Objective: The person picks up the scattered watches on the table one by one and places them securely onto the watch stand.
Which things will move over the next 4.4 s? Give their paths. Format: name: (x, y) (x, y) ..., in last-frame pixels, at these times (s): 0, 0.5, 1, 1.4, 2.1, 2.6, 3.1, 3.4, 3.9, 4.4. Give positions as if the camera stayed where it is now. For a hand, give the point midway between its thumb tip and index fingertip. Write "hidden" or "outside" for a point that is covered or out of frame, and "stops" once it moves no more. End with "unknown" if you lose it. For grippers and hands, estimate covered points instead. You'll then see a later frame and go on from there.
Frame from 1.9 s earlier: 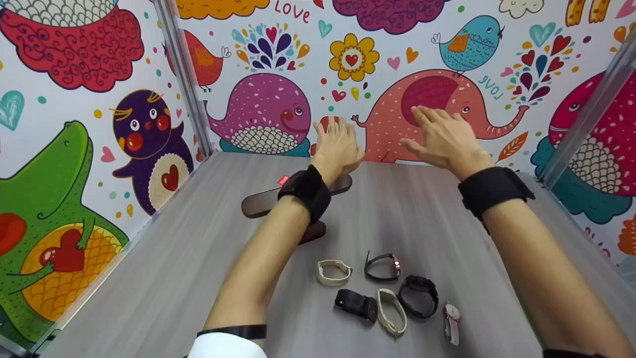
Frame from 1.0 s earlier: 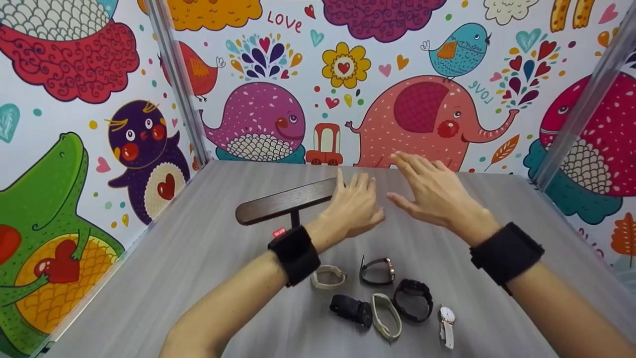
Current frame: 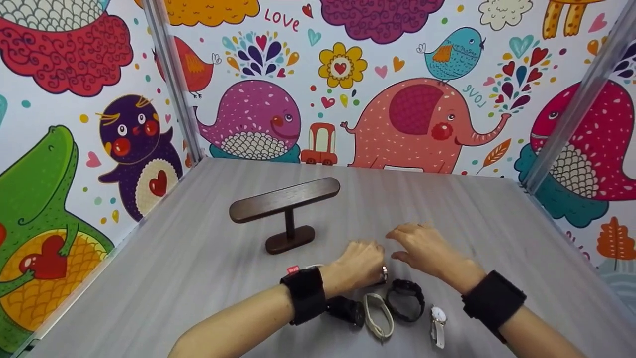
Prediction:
rose-gold watch with dark strap: (383, 273) (384, 271) (378, 258) (365, 239) (350, 228) (265, 205) (221, 199) (233, 211) (243, 207) (263, 203)
left hand: (375, 268) (378, 279) (371, 270) (364, 246) (351, 235) (265, 213) (222, 209) (233, 218) (244, 214) (264, 210)
right hand: (391, 251) (390, 267) (385, 267) (375, 250) (359, 235) (348, 197) (339, 195) stops

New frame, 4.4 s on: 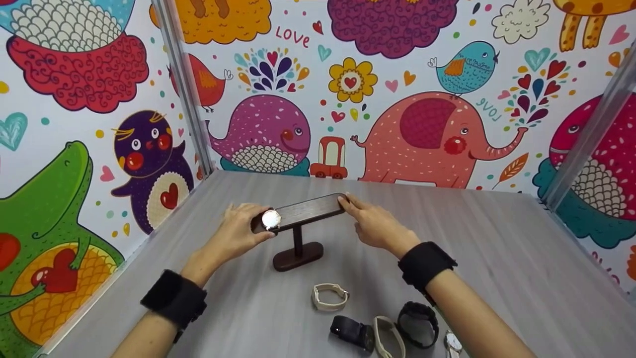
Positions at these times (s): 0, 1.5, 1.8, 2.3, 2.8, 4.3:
rose-gold watch with dark strap: (270, 220) (289, 215) stops
chunky black round watch: (418, 324) (418, 324) (418, 324) (418, 324) (418, 324) (417, 262)
left hand: (271, 226) (309, 221) (353, 237) (411, 291) (414, 310) (408, 252)
right hand: (346, 216) (364, 219) (384, 229) (416, 270) (429, 316) (422, 267)

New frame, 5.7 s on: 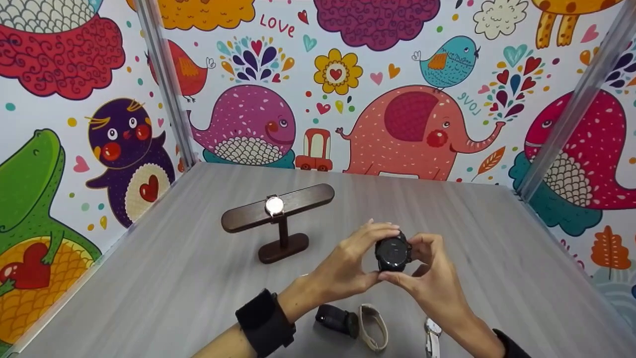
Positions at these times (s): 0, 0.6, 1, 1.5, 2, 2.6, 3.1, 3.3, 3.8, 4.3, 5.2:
chunky black round watch: (393, 253) (373, 250) (340, 249) (288, 238) (252, 229) (215, 222) (208, 219) (214, 221) (226, 221) (236, 219) (250, 215)
left hand: (393, 258) (376, 255) (345, 255) (292, 243) (255, 236) (219, 229) (213, 225) (220, 227) (231, 228) (242, 227) (256, 223)
right hand: (395, 263) (384, 261) (376, 252) (361, 233) (350, 213) (337, 199) (336, 194) (332, 194) (326, 197) (323, 202) (327, 204)

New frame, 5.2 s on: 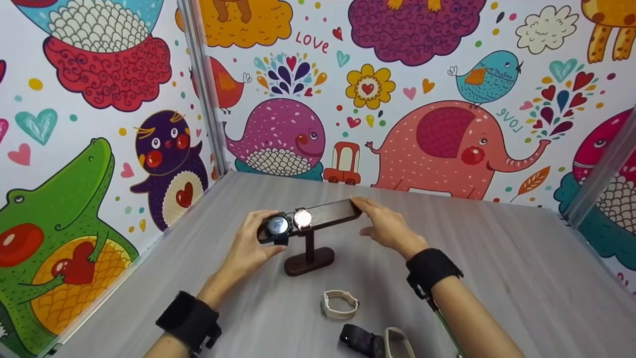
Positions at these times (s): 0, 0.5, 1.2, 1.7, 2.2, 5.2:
left hand: (283, 235) (286, 234) (286, 231) (316, 237) (345, 265) outside
right hand: (354, 220) (357, 219) (356, 218) (367, 222) (357, 252) outside

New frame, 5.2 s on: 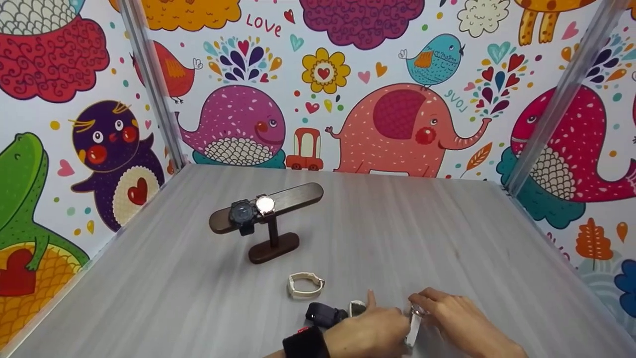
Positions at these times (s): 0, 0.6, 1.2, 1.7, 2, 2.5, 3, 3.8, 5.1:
small watch with white strap: (414, 320) (406, 296) (399, 269) (389, 265) (386, 261) (374, 262) (366, 259) (310, 247) (203, 235)
left hand: (401, 353) (412, 295) (400, 275) (392, 266) (390, 262) (377, 264) (370, 261) (316, 251) (207, 239)
right hand: (414, 323) (408, 292) (400, 276) (398, 266) (393, 269) (380, 271) (374, 269) (347, 257) (326, 219)

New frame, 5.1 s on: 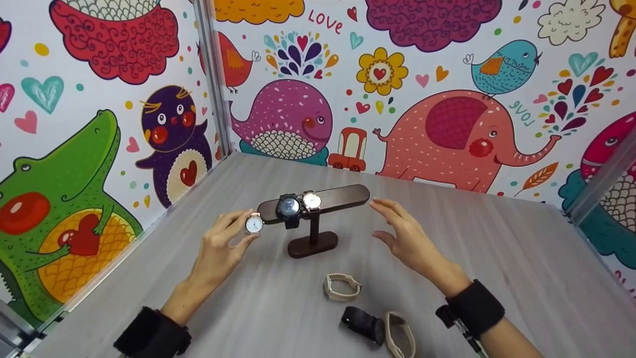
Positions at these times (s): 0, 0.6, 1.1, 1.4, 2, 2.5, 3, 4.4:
small watch with white strap: (253, 224) (251, 213) (256, 212) (259, 212) (264, 210) (267, 210) stops
left hand: (255, 228) (253, 218) (257, 216) (259, 215) (265, 214) (268, 214) (270, 214) (359, 266)
right hand: (372, 224) (368, 210) (359, 206) (359, 207) (357, 210) (357, 210) (356, 210) (385, 253)

